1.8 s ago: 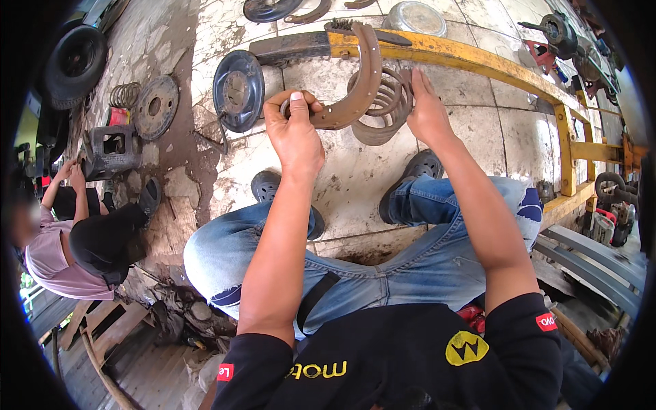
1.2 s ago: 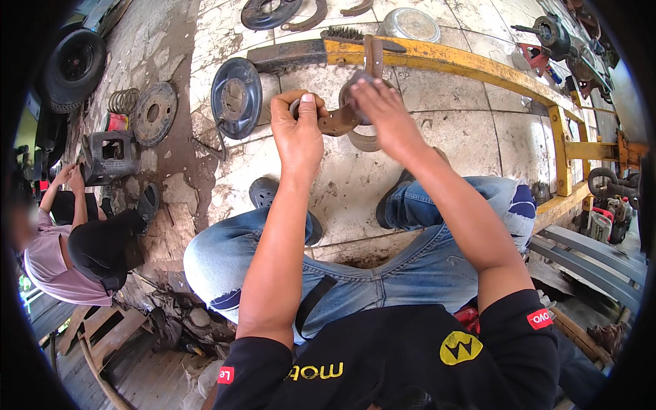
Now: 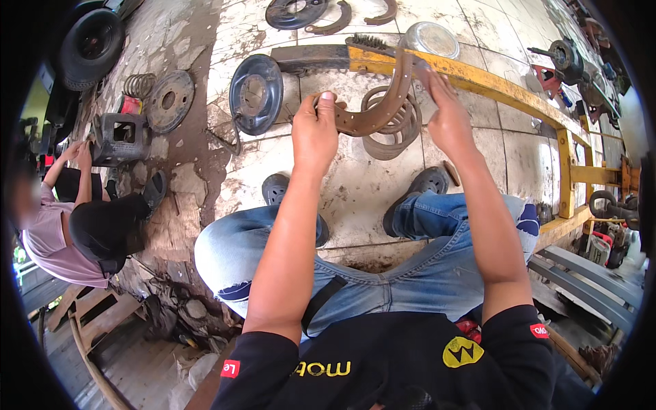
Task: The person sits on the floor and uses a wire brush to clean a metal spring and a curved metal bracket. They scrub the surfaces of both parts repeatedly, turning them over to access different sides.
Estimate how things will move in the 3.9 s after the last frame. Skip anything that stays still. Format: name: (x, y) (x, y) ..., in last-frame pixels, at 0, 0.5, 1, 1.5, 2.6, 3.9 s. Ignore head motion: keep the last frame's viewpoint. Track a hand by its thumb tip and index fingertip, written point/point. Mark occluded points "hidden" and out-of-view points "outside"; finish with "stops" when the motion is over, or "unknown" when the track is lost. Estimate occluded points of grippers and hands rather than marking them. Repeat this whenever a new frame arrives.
curved rusty brake shoe bracket: (387, 106) (332, 98) (352, 147) (344, 141) (342, 146) (342, 146)
large rusty coil spring: (394, 126) (394, 126) (394, 126) (394, 126) (376, 119) (357, 116)
wire brush: (381, 48) (381, 48) (381, 48) (379, 45) (432, 70) (370, 77)
dark piece of sandpaper: (422, 72) (452, 113) (443, 132) (434, 149) stops
left hand: (328, 95)/(330, 98) (282, 129)/(292, 122) (314, 166)/(319, 165) (324, 143)/(322, 148) (382, 134)/(390, 136) (361, 130)/(375, 128)
right hand: (440, 108)/(429, 69) (447, 118)/(448, 114) (437, 148)/(448, 131) (404, 65)/(405, 48) (442, 82)/(435, 67) (399, 102)/(389, 80)

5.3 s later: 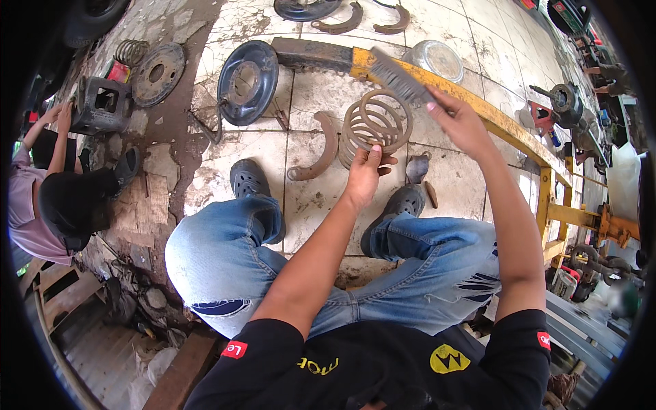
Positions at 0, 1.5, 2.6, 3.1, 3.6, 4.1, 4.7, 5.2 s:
large rusty coil spring: (376, 126) (372, 121) (377, 126) (375, 121) (383, 126) (348, 125) (346, 135) (347, 139)
wire brush: (407, 82) (435, 88) (417, 101) (414, 86) (437, 80) (445, 79) (377, 133) (396, 131)
left hand: (373, 143)/(381, 146) (357, 135)/(368, 145) (358, 132)/(365, 152) (359, 129)/(370, 145) (369, 124)/(377, 130) (359, 167)/(357, 161) (357, 179)/(353, 173) (357, 184)/(353, 178)
right hand: (424, 106)/(422, 89) (441, 116)/(444, 104) (432, 124)/(434, 105) (430, 115)/(434, 98) (450, 111)/(455, 95) (461, 113)/(465, 98) (383, 152)/(388, 146) (396, 149)/(399, 145)

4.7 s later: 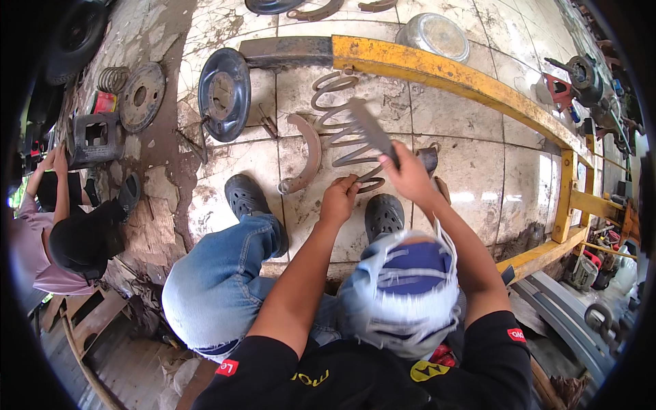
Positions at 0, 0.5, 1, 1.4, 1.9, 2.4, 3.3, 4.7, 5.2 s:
wire brush: (375, 133) (399, 125) (353, 145) (368, 165) (405, 148) (398, 143) (378, 174) (410, 158) (407, 154)
left hand: (358, 184)/(354, 176) (359, 189)/(355, 181) (357, 188)/(352, 181) (356, 188)/(349, 182) (356, 190)/(348, 184) (356, 189)/(348, 183) (349, 193)/(344, 186) (361, 186)/(358, 182) (355, 187)/(350, 182)
right hand: (383, 156)/(389, 146) (400, 147)/(405, 140) (382, 153)/(389, 142) (389, 175)/(396, 162) (404, 161)/(414, 154) (402, 166)/(410, 155) (387, 189)/(394, 181) (410, 180)/(413, 185) (409, 168)/(418, 171)

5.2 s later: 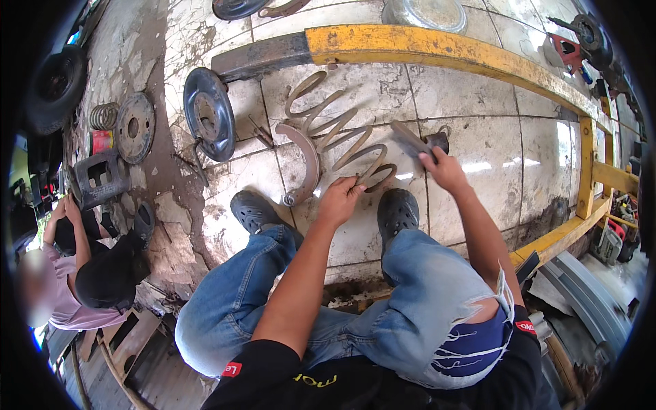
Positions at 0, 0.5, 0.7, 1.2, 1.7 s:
large rusty coil spring: (339, 131) (329, 138) (324, 138) (320, 140) (320, 145)
wire brush: (414, 142) (415, 143) (359, 172) (359, 180) (390, 150)
left hand: (362, 188)/(357, 182) (343, 195)/(337, 188) (339, 199)/(334, 193) (333, 199)/(330, 190) (334, 199)/(331, 189)
right hand: (418, 159)/(429, 159) (421, 158)/(430, 157) (384, 182)/(393, 173) (384, 183)/(394, 176) (397, 164)/(409, 162)

